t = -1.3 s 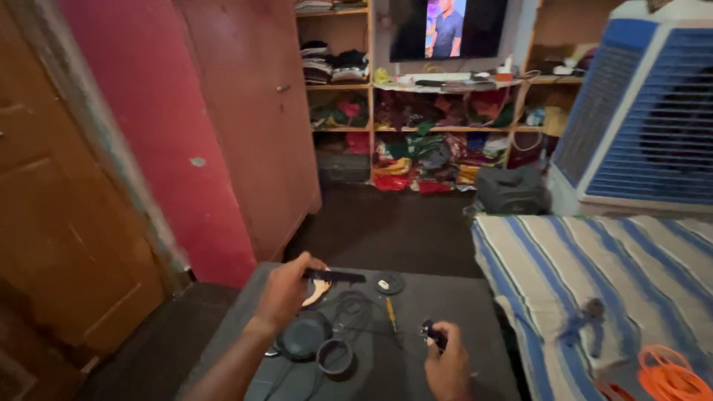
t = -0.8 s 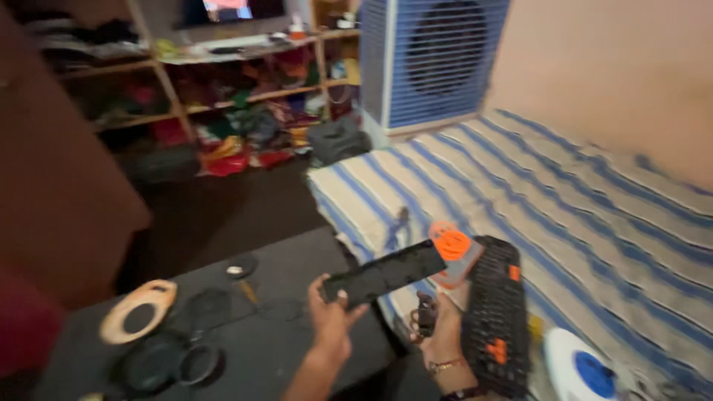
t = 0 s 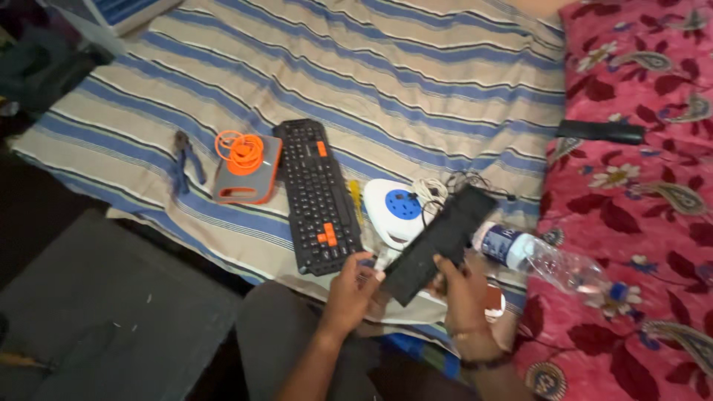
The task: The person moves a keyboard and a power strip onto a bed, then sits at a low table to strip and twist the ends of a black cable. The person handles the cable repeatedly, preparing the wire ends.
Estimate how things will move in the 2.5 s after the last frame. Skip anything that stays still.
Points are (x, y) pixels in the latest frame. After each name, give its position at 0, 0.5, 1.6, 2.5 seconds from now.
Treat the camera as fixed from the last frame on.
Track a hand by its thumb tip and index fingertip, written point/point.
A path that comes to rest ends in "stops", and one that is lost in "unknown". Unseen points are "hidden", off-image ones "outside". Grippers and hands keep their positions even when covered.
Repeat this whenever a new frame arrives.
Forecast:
long flat black plastic cover: (440, 245) (454, 320) (370, 338) hidden
small black plug-like part: (342, 302) (423, 345) (268, 249) hidden
left hand: (379, 276)/(372, 260) (385, 299)/(379, 282) (202, 302)/(135, 270) outside
right hand: (438, 259)/(442, 262) (442, 321)/(431, 321) (260, 240)/(263, 221) outside

